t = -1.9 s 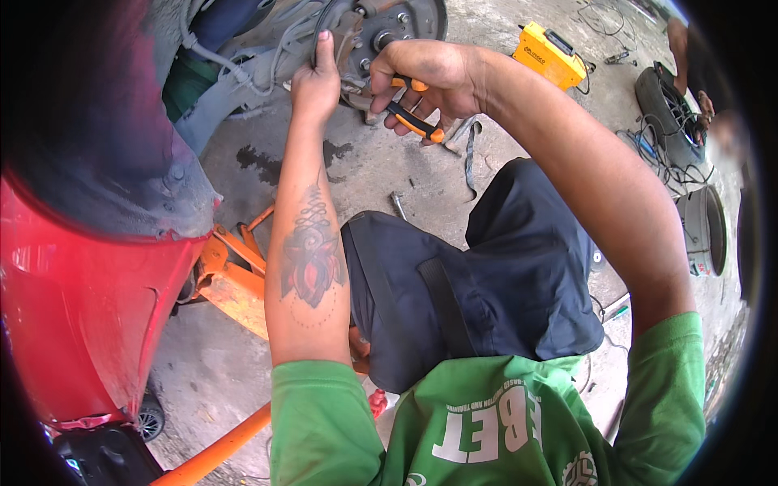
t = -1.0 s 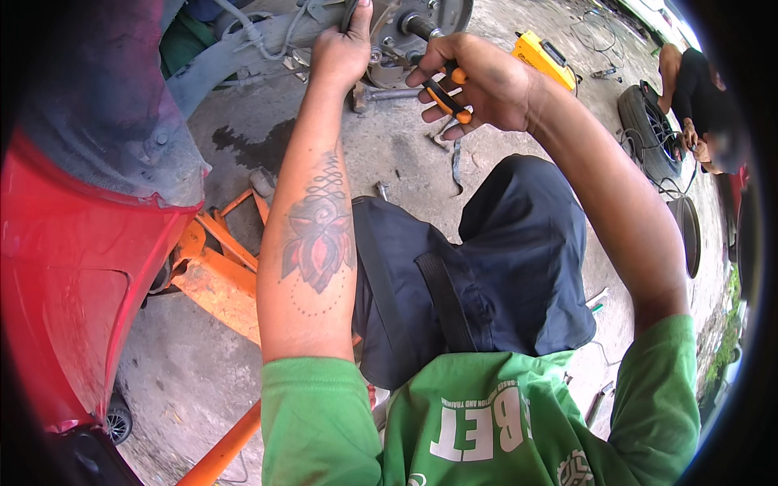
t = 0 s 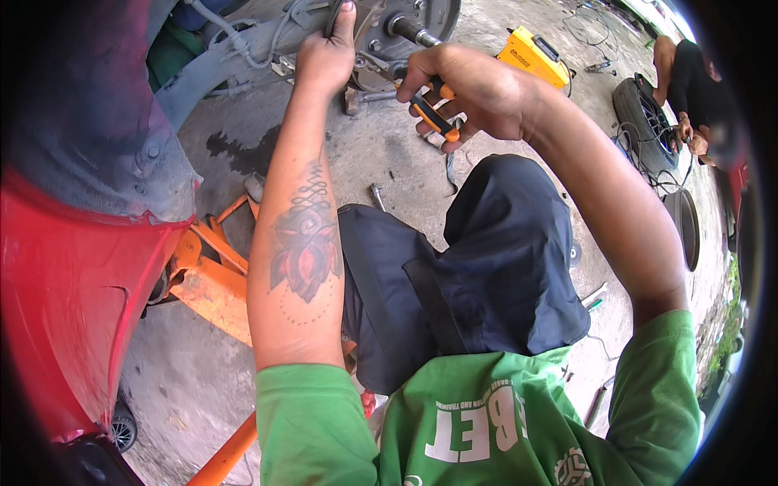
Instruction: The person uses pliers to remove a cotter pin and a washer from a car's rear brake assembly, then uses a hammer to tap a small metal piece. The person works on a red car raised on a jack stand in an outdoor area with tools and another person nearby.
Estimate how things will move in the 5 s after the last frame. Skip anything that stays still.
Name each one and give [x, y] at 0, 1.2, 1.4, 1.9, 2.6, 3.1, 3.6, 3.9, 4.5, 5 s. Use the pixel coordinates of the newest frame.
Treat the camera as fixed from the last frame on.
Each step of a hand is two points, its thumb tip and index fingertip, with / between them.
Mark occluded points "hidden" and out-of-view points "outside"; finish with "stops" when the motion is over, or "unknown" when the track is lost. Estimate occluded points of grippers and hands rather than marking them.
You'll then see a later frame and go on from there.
orange and black long-nose pliers: [413, 96] [401, 94] [394, 93] [389, 97] [424, 80] [426, 70] [422, 64] [425, 64] [430, 67] [416, 75]
left hand: [344, 5]/[328, 42] [348, 2]/[330, 31] [354, 3]/[334, 32] [355, 2]/[336, 33] [352, 0]/[338, 34] [349, 2]/[332, 36] [350, 1]/[332, 27] stops
right hand: [404, 79]/[402, 102] [391, 82]/[394, 102] [384, 87]/[390, 103] [400, 76]/[387, 94] [414, 66]/[412, 85] [414, 74]/[421, 85] [413, 59]/[415, 78] [418, 57]/[414, 78] [417, 56]/[418, 77] [426, 95]/[412, 97]

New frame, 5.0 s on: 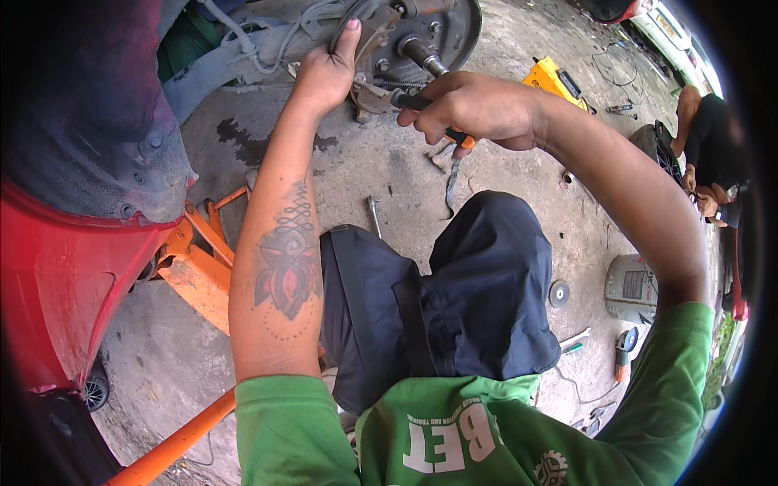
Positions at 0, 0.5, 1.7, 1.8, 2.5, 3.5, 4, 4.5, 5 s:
orange and black long-nose pliers: [416, 104] [431, 103] [392, 95] [389, 96] [391, 106] [407, 129] [398, 136] [416, 122] [401, 113]
left hand: [358, 19]/[349, 40] [359, 19]/[343, 38] [363, 22]/[349, 43] [362, 20]/[348, 42] [351, 19]/[335, 45] [353, 18]/[334, 46] [339, 19]/[322, 49] [348, 18]/[334, 44] [350, 15]/[343, 46]
right hand: [420, 129]/[410, 125] [437, 116]/[425, 121] [397, 110]/[420, 128] [395, 111]/[420, 127] [394, 122]/[399, 136] [423, 148]/[391, 141] [416, 144]/[386, 140] [422, 132]/[405, 136] [421, 118]/[401, 124]

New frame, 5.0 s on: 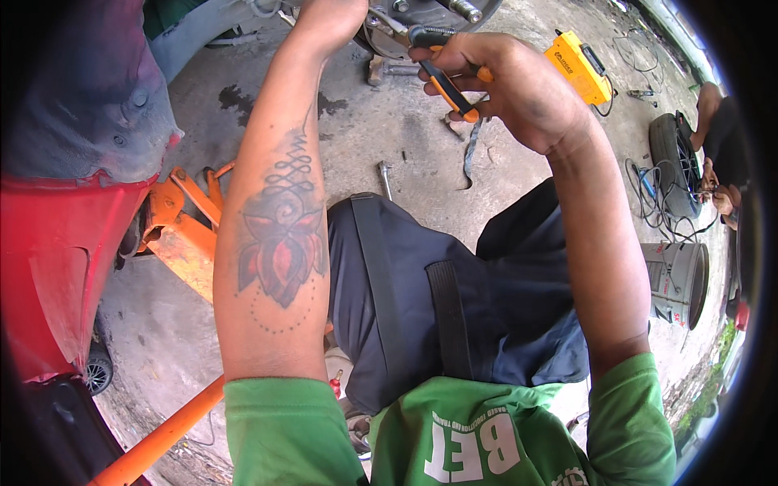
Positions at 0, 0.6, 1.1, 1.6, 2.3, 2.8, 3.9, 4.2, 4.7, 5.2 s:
orange and black long-nose pliers: [424, 51] [424, 46] [422, 50] [420, 56] [448, 21] [438, 2] [432, 69] [426, 70] [441, 53] [418, 55]
right hand: [449, 55]/[423, 65] [428, 52]/[417, 66] [445, 47]/[412, 55] [448, 63]/[406, 64] outside/[449, 24] outside/[433, 17] [451, 93]/[419, 81] [447, 85]/[410, 86] [445, 38]/[420, 59] [422, 89]/[429, 81]

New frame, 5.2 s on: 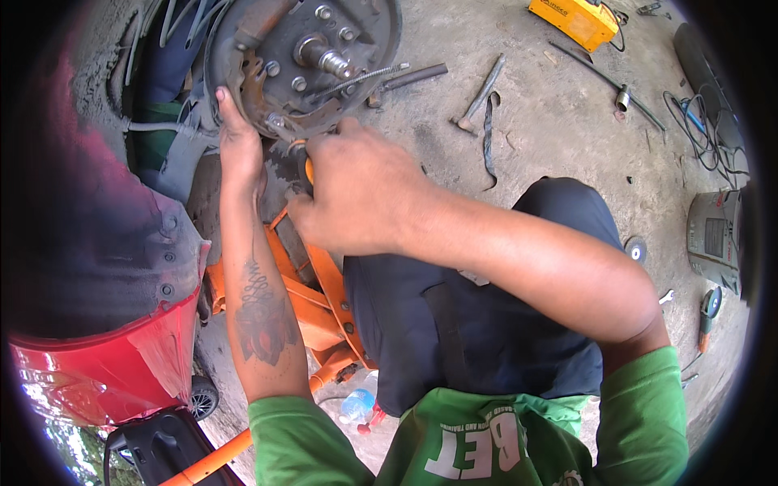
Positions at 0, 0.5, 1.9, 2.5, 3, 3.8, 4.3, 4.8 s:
orange and black long-nose pliers: [301, 160] [300, 166] [339, 132] [327, 126] [322, 123] [334, 143] [309, 161] [294, 174]
left hand: [215, 89]/[254, 81] [215, 94]/[251, 87] [238, 70]/[275, 67] [249, 66]/[289, 67] [251, 67]/[284, 63] [244, 68]/[278, 66] [241, 83]/[274, 84] [232, 96]/[263, 92]
right hand: [307, 201]/[332, 167] [304, 211]/[329, 179] [321, 145]/[338, 139] [318, 132]/[333, 135] [295, 123]/[327, 131] [324, 149]/[335, 153] [305, 191]/[332, 174] [298, 228]/[311, 183]

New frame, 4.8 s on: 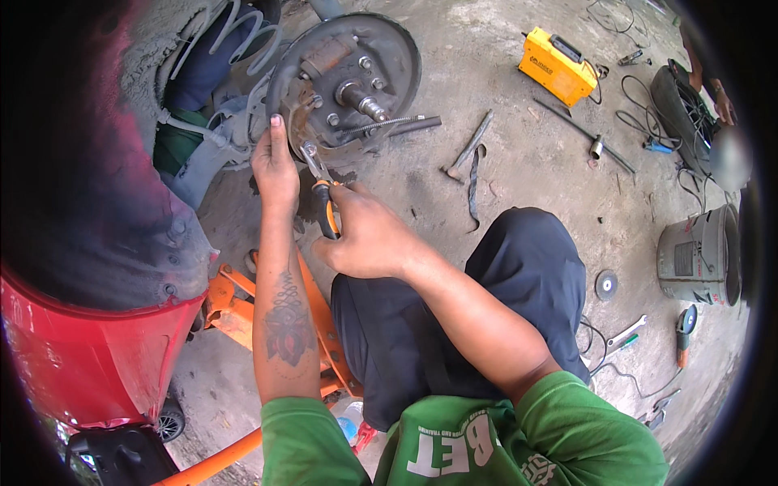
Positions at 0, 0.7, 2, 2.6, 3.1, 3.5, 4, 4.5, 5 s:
orange and black long-nose pliers: [323, 194] [329, 184] hidden [314, 202] [406, 198] [361, 193] [357, 177] [366, 159] [336, 147]
left hand: [272, 117]/[294, 121] [259, 126]/[280, 113] [292, 130]/[304, 118] [290, 127]/[314, 133] [289, 129]/[308, 132] [275, 134]/[300, 136] [256, 149]/[268, 135] [253, 153]/[266, 128] [284, 140]/[303, 138]
right hand: [323, 241]/[335, 205] [325, 228]/[343, 197] [297, 140]/[296, 121] [328, 207]/[335, 180] [418, 233]/[412, 225] [375, 222]/[368, 213] [384, 215]/[372, 202] [397, 194]/[380, 177] [344, 163]/[351, 138]

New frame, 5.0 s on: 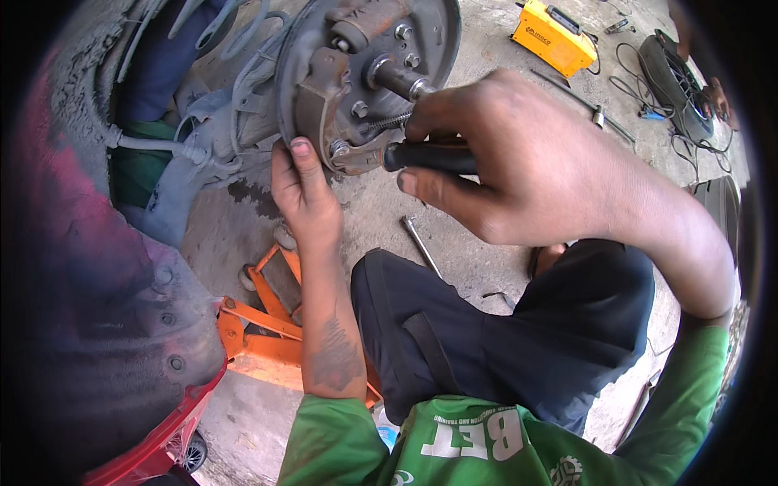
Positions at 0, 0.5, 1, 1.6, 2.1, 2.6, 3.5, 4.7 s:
orange and black long-nose pliers: [407, 157] hidden hidden [425, 191] [423, 193] [413, 199] [379, 206] [411, 161]
left hand: [292, 144]/[313, 137] [308, 139]/[316, 127] [301, 137]/[316, 128] [296, 142]/[309, 123] [287, 145]/[297, 116] [290, 143]/[309, 131] [290, 140]/[309, 126] [294, 141]/[307, 122]
right hand: [426, 183]/[427, 142] [387, 138]/[377, 99] [323, 133]/[304, 91] [457, 225]/[450, 217] [453, 225]/[444, 229] [448, 249]/[436, 236] [392, 266]/[397, 236] [445, 196]/[429, 206]

